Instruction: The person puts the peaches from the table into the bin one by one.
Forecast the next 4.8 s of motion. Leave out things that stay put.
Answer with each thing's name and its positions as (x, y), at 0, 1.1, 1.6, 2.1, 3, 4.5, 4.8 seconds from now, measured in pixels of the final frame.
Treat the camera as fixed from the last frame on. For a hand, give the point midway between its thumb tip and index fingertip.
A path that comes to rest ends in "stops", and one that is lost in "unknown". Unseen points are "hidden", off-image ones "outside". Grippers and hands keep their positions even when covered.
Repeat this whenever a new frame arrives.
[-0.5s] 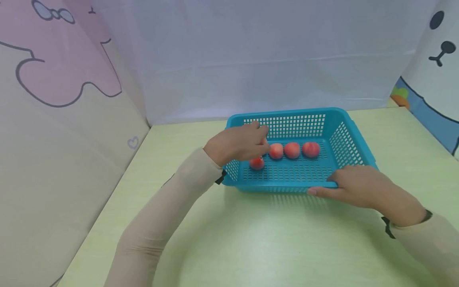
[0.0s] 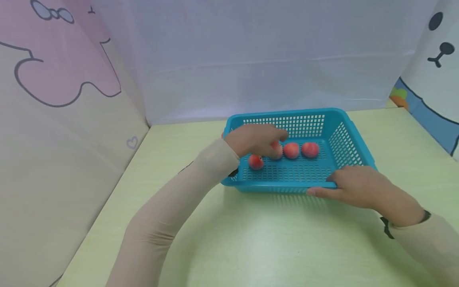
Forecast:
pink-red peach: (275, 149) (274, 165) stops
left hand: (277, 151) (279, 168) (277, 169) (282, 158) (230, 105) (228, 140) (229, 143)

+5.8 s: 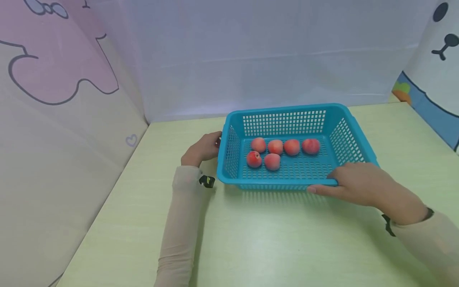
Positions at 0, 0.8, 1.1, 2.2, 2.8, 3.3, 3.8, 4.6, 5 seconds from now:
pink-red peach: hidden (212, 131) (217, 129) (232, 127) (243, 127) (249, 128) (276, 119) (291, 139) (294, 151)
left hand: (226, 146) (217, 131) (222, 128) (239, 128) (250, 129) (258, 128) (283, 122) (298, 145) (301, 154)

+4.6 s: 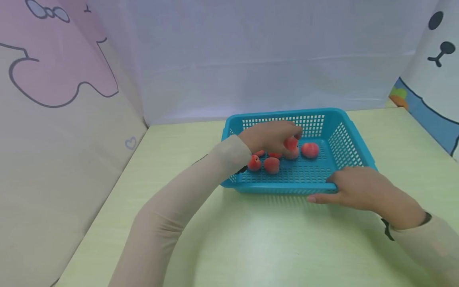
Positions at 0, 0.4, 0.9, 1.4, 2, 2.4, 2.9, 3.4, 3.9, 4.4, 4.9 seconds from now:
pink-red peach: (290, 143) (293, 155) (294, 159) (292, 162) (291, 165) stops
left hand: (297, 149) (300, 157) (301, 161) unknown

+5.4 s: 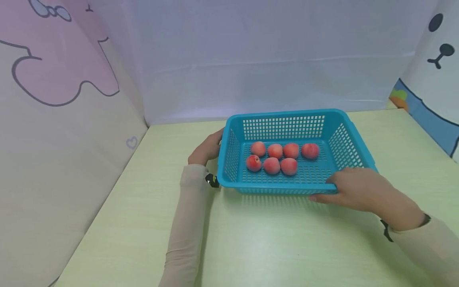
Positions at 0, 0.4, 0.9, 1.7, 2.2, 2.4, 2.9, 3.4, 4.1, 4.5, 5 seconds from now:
pink-red peach: hidden hidden hidden (213, 136) (210, 121) (212, 118) (226, 119) (241, 126) (278, 138) (301, 139) (309, 146)
left hand: (231, 137) (231, 144) (233, 147) (218, 137) (218, 123) (221, 118) (237, 118) (253, 125) (280, 140) (300, 140) (313, 146)

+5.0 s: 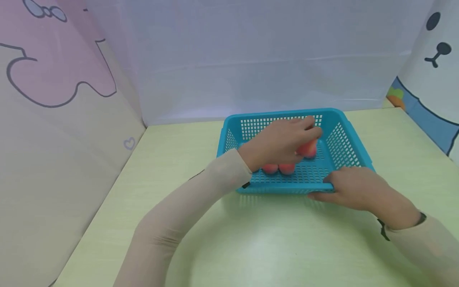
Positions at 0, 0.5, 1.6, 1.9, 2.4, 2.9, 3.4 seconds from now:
pink-red peach: (306, 146) (309, 150) (309, 152) (309, 152) (309, 157) (307, 161) hidden
left hand: (310, 145) (314, 149) (313, 154) (313, 155) (311, 159) (306, 162) unknown

